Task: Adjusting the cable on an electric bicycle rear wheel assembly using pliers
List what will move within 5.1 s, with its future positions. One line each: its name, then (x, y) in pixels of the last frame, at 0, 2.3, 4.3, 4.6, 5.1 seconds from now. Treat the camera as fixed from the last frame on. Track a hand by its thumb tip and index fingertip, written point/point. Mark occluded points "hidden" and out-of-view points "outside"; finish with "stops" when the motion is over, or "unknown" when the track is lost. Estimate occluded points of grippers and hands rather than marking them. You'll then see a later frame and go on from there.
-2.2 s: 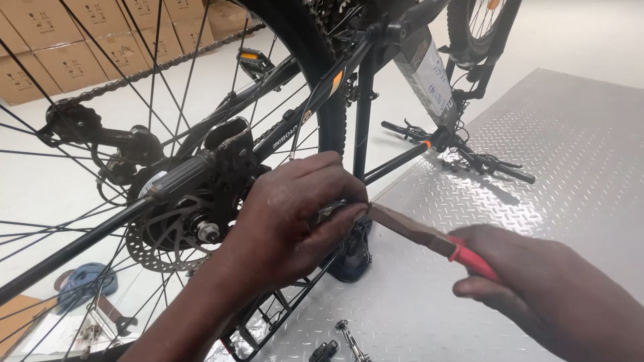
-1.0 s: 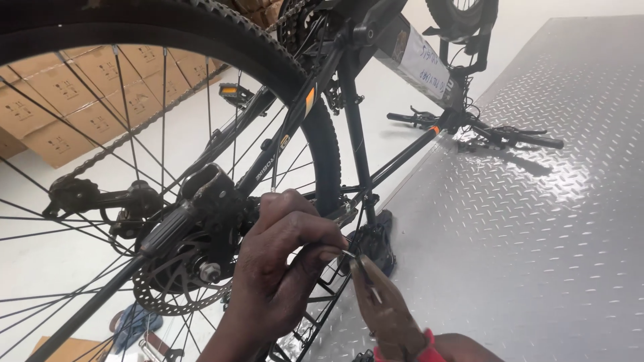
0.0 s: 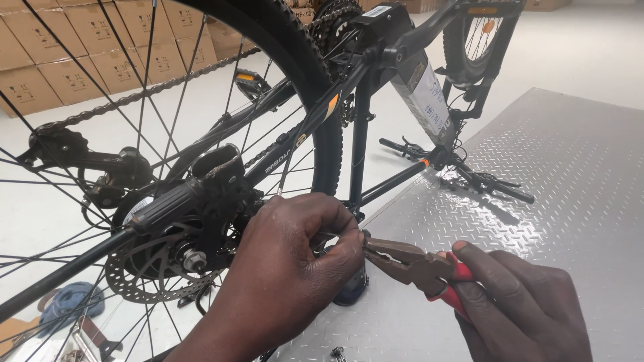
red-handled pliers: (435, 274) hidden (429, 330) (445, 299) (439, 294)
steel brake cable with black housing: (281, 189) (323, 177) (310, 182) (308, 180) (304, 183)
left hand: (355, 238)/(349, 256) (390, 253)/(387, 266) (378, 264)/(379, 276) (383, 262)/(373, 269) (376, 263)/(370, 267)

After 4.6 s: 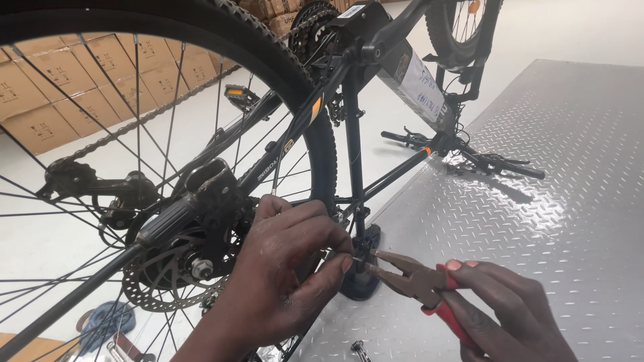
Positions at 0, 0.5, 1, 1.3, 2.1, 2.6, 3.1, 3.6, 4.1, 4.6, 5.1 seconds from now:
steel brake cable with black housing: (274, 189) (272, 192) (276, 192) (277, 194) (277, 199) (266, 203) (270, 208) (260, 209) (291, 237) (272, 242) (267, 210)
left hand: (350, 257)/(343, 264) (347, 259)/(342, 263) (348, 262)/(344, 265) (350, 263)/(346, 267) (341, 270)/(344, 280) (333, 278)/(340, 281) (342, 274)/(342, 276) (331, 267)/(335, 273) (289, 272)/(267, 247) (285, 295)/(291, 302) (272, 305)/(278, 310)
right hand: (472, 315)/(445, 287) (477, 291)/(429, 285) (460, 294)/(440, 285) (446, 303)/(441, 292) unknown

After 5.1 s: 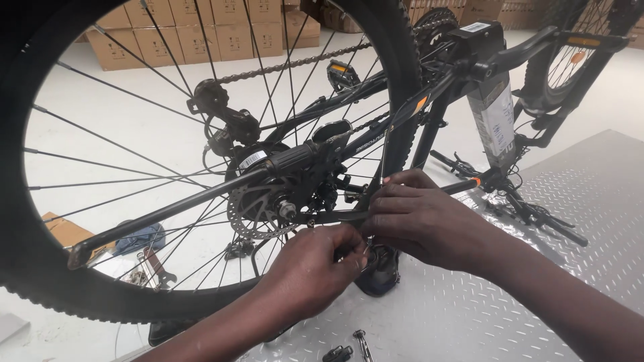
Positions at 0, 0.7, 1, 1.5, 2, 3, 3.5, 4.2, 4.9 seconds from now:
steel brake cable with black housing: (382, 177) (399, 163) (386, 157) (369, 136) (399, 143) (405, 169) (387, 179) (356, 187) (353, 189)
left hand: (360, 258)/(361, 265) (330, 235)/(334, 238) (327, 218)/(334, 214) (384, 203)/(386, 179) (427, 219)/(414, 176) (381, 166)/(384, 149) (397, 155)/(381, 145) (384, 164)/(367, 165) (398, 158)/(366, 156)
right hand: (370, 242)/(365, 236) (374, 221)/(369, 219) (369, 226)/(363, 224) (360, 190)/(342, 181) (380, 194)/(363, 193) (387, 192)/(407, 170) (380, 191)/(382, 188) (344, 216)/(342, 217) (333, 228)/(336, 230)

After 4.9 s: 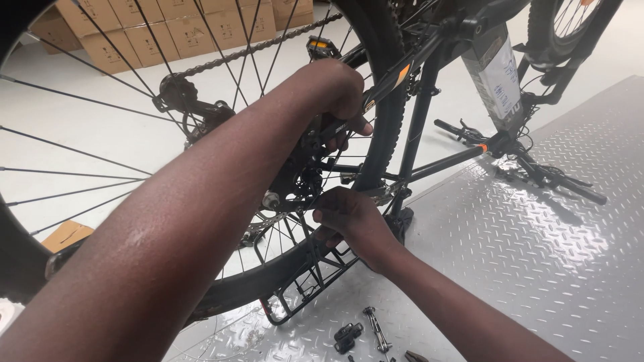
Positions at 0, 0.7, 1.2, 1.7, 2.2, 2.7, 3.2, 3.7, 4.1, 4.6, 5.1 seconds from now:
steel brake cable with black housing: (330, 171) (342, 175) (368, 173) (390, 149) (394, 108) (384, 94) (377, 99) (376, 104) (376, 108) (373, 113) (368, 121)
left hand: (373, 134)/(341, 136) (359, 112)/(372, 99) (354, 143)/(354, 138) (373, 118)/(372, 116) (373, 85)/(363, 81) (364, 76)/(358, 71) (359, 82)/(356, 77) (359, 85)/(355, 82) (359, 87)/(355, 84) (357, 94)/(351, 87) (355, 102)/(350, 91)
right hand: (313, 213)/(316, 214) (328, 218)/(328, 229) (368, 214)/(372, 223) (372, 189)/(374, 193) (362, 150)/(367, 151) (341, 138)/(345, 136) (334, 140)/(338, 140) (330, 143)/(334, 140) (329, 145)/(333, 142) (326, 149)/(330, 147) (322, 155)/(325, 152)

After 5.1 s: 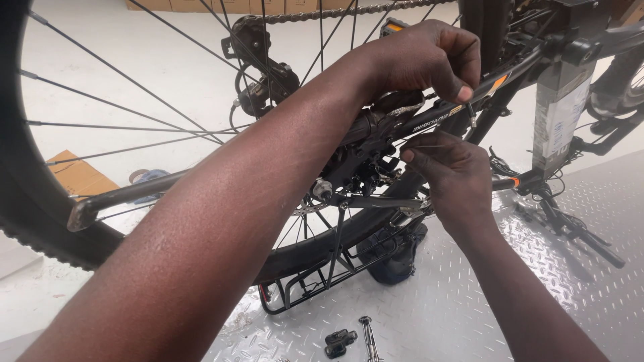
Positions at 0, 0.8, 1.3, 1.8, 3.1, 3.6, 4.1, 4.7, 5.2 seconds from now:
steel brake cable with black housing: (473, 126) (468, 138) (460, 135) (437, 140) (444, 134) (430, 141) (426, 145) stops
left hand: (462, 100)/(463, 86) (459, 108)/(460, 84) (463, 109)/(468, 77) (458, 108)/(465, 118) (449, 117)/(451, 122) (449, 132)/(442, 128) (434, 136)/(438, 133) (435, 122)/(440, 131) (446, 102)/(448, 123)
right hand: (400, 151)/(403, 149) (397, 173)/(406, 163) (389, 184)/(395, 192) (396, 200)/(397, 203) (428, 155)/(440, 152) (413, 155)/(418, 160) (406, 163)/(409, 164) (407, 160)/(412, 160) (413, 158)/(415, 158)

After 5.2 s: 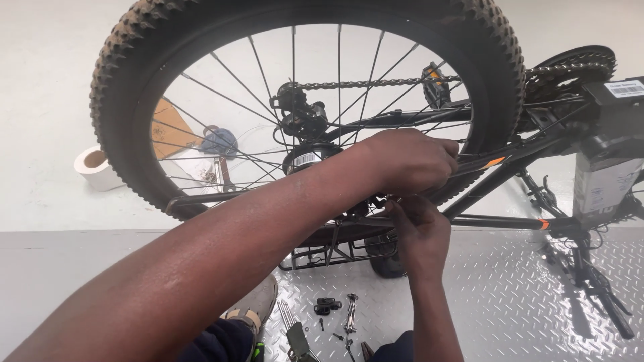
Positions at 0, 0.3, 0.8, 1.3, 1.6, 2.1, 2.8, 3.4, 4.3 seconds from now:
steel brake cable with black housing: (397, 199) (397, 201) (406, 194) (415, 187) (413, 192) (397, 208) hidden hidden hidden
left hand: (422, 172)/(419, 189) (422, 169)/(420, 186) (409, 192)/(424, 203) (379, 244)/(378, 233) (386, 231)/(386, 222) (382, 221)/(384, 213) (386, 220)/(386, 214) (386, 219)/(384, 209) (387, 220)/(386, 206)
right hand: (389, 204)/(391, 204) (392, 203)/(392, 207) (403, 203)/(399, 212) (396, 207)/(407, 224) (396, 207)/(403, 222) (397, 205)/(399, 213) (399, 207)/(400, 205) stops

